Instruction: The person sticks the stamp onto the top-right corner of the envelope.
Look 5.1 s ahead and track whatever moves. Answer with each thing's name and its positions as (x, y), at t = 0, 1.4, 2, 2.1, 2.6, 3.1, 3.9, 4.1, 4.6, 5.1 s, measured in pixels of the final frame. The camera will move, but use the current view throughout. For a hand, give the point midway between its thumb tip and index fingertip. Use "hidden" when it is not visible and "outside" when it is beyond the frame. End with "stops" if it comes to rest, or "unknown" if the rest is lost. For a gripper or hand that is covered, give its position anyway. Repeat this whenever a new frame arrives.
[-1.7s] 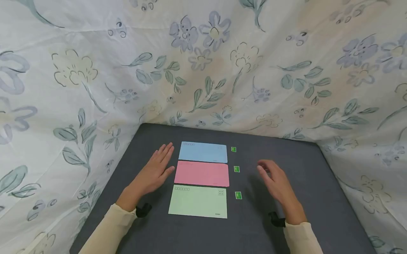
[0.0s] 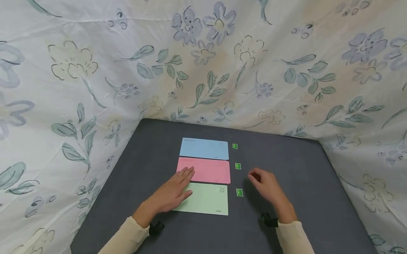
small green postage stamp: (240, 192) (240, 192) (240, 192) (240, 192) (239, 192) (239, 192) (235, 192) (233, 192) (225, 190) (221, 189)
left hand: (194, 182) (201, 200) (201, 200) (201, 200) (201, 205) stops
right hand: (250, 178) (243, 191) (243, 192) (243, 192) (244, 191) (244, 190) (240, 190) (237, 189) (229, 188) (226, 186)

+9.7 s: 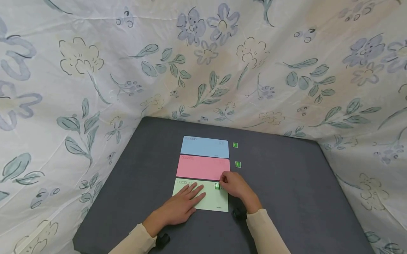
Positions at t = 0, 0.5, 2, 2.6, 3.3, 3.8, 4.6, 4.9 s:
right hand: (221, 184) (222, 184) (221, 189) (223, 186) (225, 180) (226, 177) (230, 174) (230, 175)

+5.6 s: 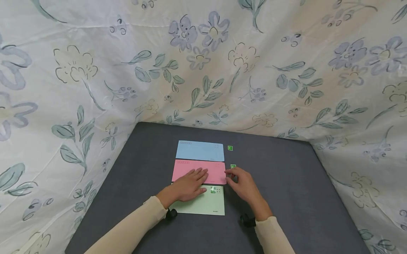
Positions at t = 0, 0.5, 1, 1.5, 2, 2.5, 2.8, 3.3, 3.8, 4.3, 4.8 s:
right hand: (227, 177) (228, 176) (228, 175) (237, 169) (240, 165) stops

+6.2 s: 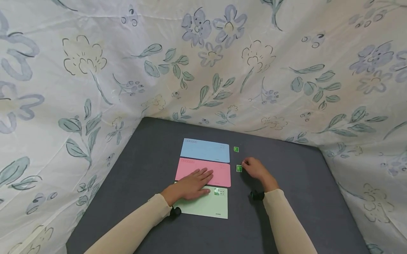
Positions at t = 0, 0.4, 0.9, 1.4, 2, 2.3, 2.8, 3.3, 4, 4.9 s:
small green postage stamp: (239, 169) (239, 168) (238, 167) (235, 167) (232, 166) (230, 166) (228, 164) (226, 165) (222, 164) (219, 165)
right hand: (245, 167) (244, 166) (243, 165) (241, 164) (237, 164) (236, 163) (233, 162) (231, 162) (227, 162) (224, 162)

